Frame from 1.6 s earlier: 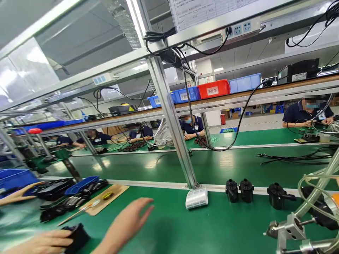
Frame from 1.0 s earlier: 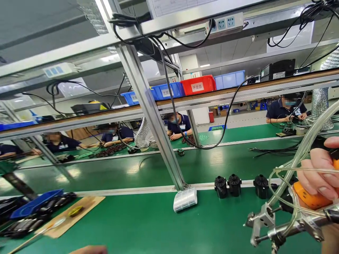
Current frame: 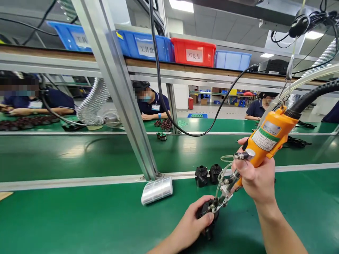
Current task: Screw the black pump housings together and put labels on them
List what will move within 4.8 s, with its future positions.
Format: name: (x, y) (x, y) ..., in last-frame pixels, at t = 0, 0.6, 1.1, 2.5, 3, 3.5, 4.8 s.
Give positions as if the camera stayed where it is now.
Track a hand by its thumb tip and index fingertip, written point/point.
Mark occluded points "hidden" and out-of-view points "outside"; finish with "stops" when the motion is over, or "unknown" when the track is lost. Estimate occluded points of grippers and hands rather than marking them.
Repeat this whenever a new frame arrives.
orange electric screwdriver: (260, 147) (241, 152) (293, 156) (321, 157) (262, 150) (242, 152) (252, 159)
black pump housing: (208, 217) (208, 219) (217, 221) (215, 214) (209, 211) (209, 212) (215, 216)
left hand: (213, 215)/(216, 201) (216, 214)/(218, 205) outside/(222, 204) (215, 233)/(213, 192) (212, 214)/(210, 195) (215, 215)/(213, 196) (225, 222)/(222, 198)
right hand: (230, 159)/(242, 144) (213, 164)/(226, 155) (273, 167)/(267, 149) (295, 152)/(301, 145) (235, 156)/(245, 145) (212, 162)/(228, 152) (220, 169)/(231, 147)

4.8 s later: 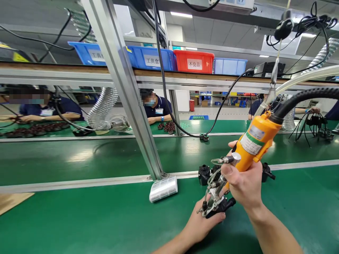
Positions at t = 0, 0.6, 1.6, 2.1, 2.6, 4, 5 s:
orange electric screwdriver: (246, 154) (225, 160) hidden hidden (275, 156) (255, 148) (248, 153)
black pump housing: (217, 208) (213, 207) (248, 190) stops
black pump housing: hidden hidden outside outside (206, 210) (215, 209) (217, 215)
left hand: (226, 214)/(224, 193) (226, 215)/(224, 199) (193, 211)/(194, 210) outside (211, 207)/(210, 197) (217, 220)/(217, 191) (231, 243)/(231, 187)
right hand: (218, 162)/(229, 145) (193, 180)/(211, 165) unknown

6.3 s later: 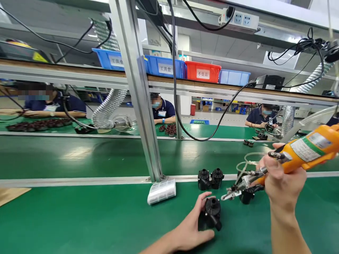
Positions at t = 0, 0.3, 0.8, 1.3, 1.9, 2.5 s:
orange electric screwdriver: (290, 158) (267, 154) (249, 157) (244, 157) (273, 160) (246, 159)
left hand: (215, 237)/(213, 195) (218, 236)/(213, 197) (218, 224)/(215, 201) (217, 221)/(215, 199) (222, 226)/(220, 203) (224, 225)/(224, 200)
right hand: (261, 155)/(272, 147) (245, 156)/(252, 147) (226, 164)/(237, 157) (222, 164)/(234, 154) (249, 165)/(254, 151) (222, 166)/(235, 153)

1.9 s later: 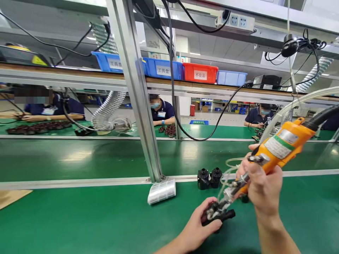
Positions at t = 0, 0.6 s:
orange electric screwdriver: (268, 159) (242, 158)
right hand: (245, 163)/(250, 150) (219, 165)/(232, 153)

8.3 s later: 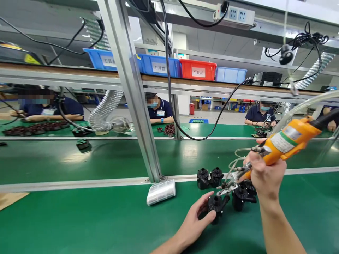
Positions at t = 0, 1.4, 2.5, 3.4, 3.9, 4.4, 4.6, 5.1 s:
orange electric screwdriver: (274, 150) (288, 154) (226, 158) hidden hidden (269, 158) (257, 153) (235, 155)
black pump housing: (215, 208) (216, 214) (213, 213) (246, 200) stops
black pump housing: hidden hidden hidden hidden outside (204, 217) (208, 216) (208, 217)
left hand: (215, 212)/(215, 192) (221, 223)/(218, 195) (223, 224)/(220, 199) (162, 203)/(165, 198) outside (212, 211)/(211, 199) (215, 210)/(214, 197) (216, 209)/(215, 199)
right hand: (249, 151)/(259, 144) (255, 157)/(265, 148) (198, 172)/(214, 159) unknown

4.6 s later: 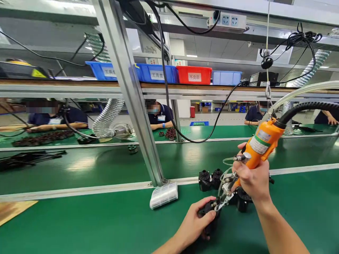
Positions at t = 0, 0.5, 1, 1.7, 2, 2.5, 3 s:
orange electric screwdriver: (253, 154) (232, 156) (264, 154) (238, 160) (224, 167) (281, 154) (254, 153)
black pump housing: (209, 218) (209, 220) (210, 219) (215, 221) (215, 223) (216, 221) (213, 220)
left hand: (217, 213)/(216, 200) (218, 211)/(217, 201) (210, 239)/(215, 202) (226, 248)/(226, 199) (227, 246)/(224, 201) (212, 232)/(216, 205) (217, 229)/(216, 205)
right hand: (231, 162)/(241, 148) (209, 167)/(222, 157) (237, 159)/(248, 149) (209, 173)/(221, 159) (194, 189)/(213, 178) (251, 157)/(262, 149) (230, 162)/(240, 151)

